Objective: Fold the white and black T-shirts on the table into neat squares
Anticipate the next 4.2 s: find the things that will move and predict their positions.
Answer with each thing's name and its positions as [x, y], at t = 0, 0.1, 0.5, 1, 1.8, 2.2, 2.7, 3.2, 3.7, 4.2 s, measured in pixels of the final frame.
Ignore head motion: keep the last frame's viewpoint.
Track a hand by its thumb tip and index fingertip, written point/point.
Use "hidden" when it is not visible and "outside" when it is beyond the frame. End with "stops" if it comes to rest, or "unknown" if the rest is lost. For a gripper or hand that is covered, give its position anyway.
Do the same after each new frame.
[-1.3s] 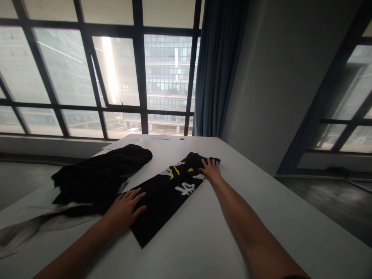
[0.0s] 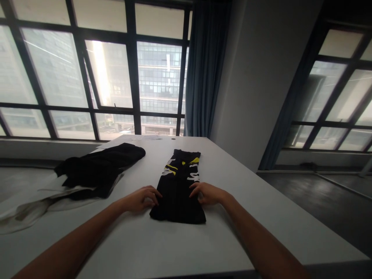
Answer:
black T-shirt with white and yellow print: [181, 184] [180, 185] [183, 184] [185, 180] [184, 185] [185, 185] [177, 188] [173, 185] [174, 185] [177, 186]
left hand: [155, 206]/[159, 208] [157, 202]/[160, 206] [163, 185]/[165, 186] [162, 192]/[166, 185] [161, 198]/[168, 196] [164, 196]/[169, 196] [161, 181]/[160, 185] [168, 191]/[171, 180] [171, 196]/[170, 185] [184, 167]/[182, 165]
right hand: [201, 202]/[189, 199] [199, 199]/[189, 201] [197, 191]/[196, 193] [198, 189]/[198, 179] [212, 198]/[199, 184] [211, 193]/[200, 190] [197, 179]/[194, 181] [185, 181]/[186, 171] [186, 182]/[190, 175] [193, 190]/[192, 179]

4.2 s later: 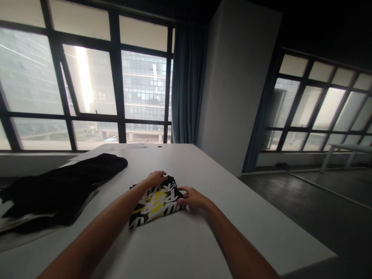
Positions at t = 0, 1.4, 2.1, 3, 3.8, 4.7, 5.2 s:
black T-shirt with white and yellow print: [157, 201] [157, 199] [218, 185] [233, 184] stops
black T-shirt with pink lettering: [67, 184] [67, 184] [67, 184] [64, 182] [128, 191] [146, 218] [160, 211]
left hand: [167, 178]/[167, 176] [129, 198]/[130, 192] [130, 201]/[128, 194] [79, 181]/[83, 182] [116, 201]/[115, 194] [135, 198]/[137, 199] [126, 190]/[129, 189]
right hand: [176, 203]/[175, 190] [132, 220]/[136, 199] [201, 189]/[202, 182] [181, 189]/[179, 183] [152, 218]/[151, 201] [162, 206]/[165, 205] [201, 176]/[196, 178]

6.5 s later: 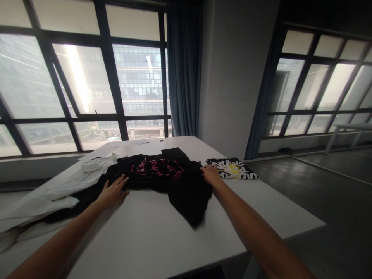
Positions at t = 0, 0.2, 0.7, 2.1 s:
black T-shirt with pink lettering: [162, 173] [162, 173] [161, 171] [163, 190]
left hand: [127, 191]/[128, 178] [124, 188]/[124, 184] [133, 181]/[134, 169] [104, 197]/[107, 185]
right hand: [203, 174]/[199, 170] [195, 177]/[196, 178] [187, 183]/[189, 187] [200, 188]/[198, 179]

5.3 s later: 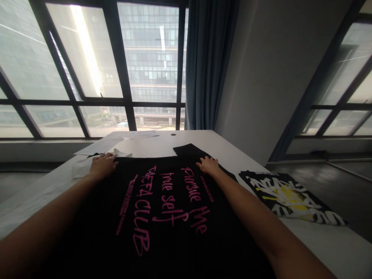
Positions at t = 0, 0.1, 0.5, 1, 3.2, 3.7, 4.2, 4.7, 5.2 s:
black T-shirt with pink lettering: [166, 209] [165, 213] [165, 220] [160, 245] [165, 231] [160, 233] [157, 233] stops
left hand: [118, 165]/[117, 160] [123, 177]/[124, 169] [104, 222]/[112, 202] outside [44, 247]/[58, 216] [79, 248]/[84, 238] [67, 236]/[76, 224] [93, 257]/[106, 231] [101, 237]/[108, 226]

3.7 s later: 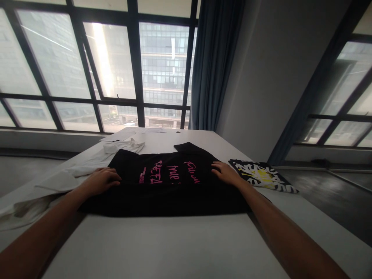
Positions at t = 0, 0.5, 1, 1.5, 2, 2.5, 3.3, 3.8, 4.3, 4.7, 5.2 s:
black T-shirt with pink lettering: [169, 183] [167, 180] [168, 179] [168, 179] [167, 180] [166, 182] [168, 189] [173, 189] [168, 189] [167, 169] [166, 164]
left hand: [121, 183]/[121, 182] [117, 173]/[118, 172] [130, 187]/[134, 180] [133, 180]/[134, 179] [131, 154]/[132, 152] [125, 151]/[127, 151] [108, 170]/[115, 171] [131, 168]/[129, 170] [127, 173]/[130, 167] [132, 167]/[132, 162] [131, 174]/[134, 168]
right hand: [212, 170]/[210, 166] [202, 161]/[201, 159] [199, 171]/[202, 163] [207, 167]/[212, 170] [186, 148]/[189, 149] [195, 151]/[193, 147] [224, 182]/[218, 177] [221, 167]/[231, 182] [215, 172]/[219, 168] [199, 131]/[204, 122] [175, 190]/[166, 179]

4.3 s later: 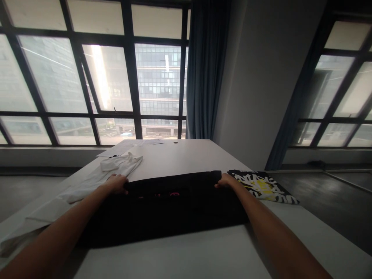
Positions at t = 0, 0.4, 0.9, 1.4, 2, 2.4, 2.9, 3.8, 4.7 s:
black T-shirt with pink lettering: [169, 208] [166, 186] [165, 181] [185, 200] [187, 202] [188, 199] [185, 199] [186, 195] [188, 197]
left hand: [125, 193]/[128, 185] [130, 186]/[130, 180] [129, 194]/[132, 187] [161, 244]/[167, 232] [172, 237]/[169, 237] [185, 233]/[185, 237] [172, 248]/[174, 249] [187, 230]/[186, 231] [178, 228]/[178, 206]
right hand: [215, 186]/[218, 181] [196, 144]/[200, 135] [175, 210]/[165, 198] [231, 222]/[227, 223] [215, 232]/[204, 225] [212, 245]/[202, 228] [215, 247]/[208, 239] [195, 236]/[190, 231] [208, 240]/[199, 209]

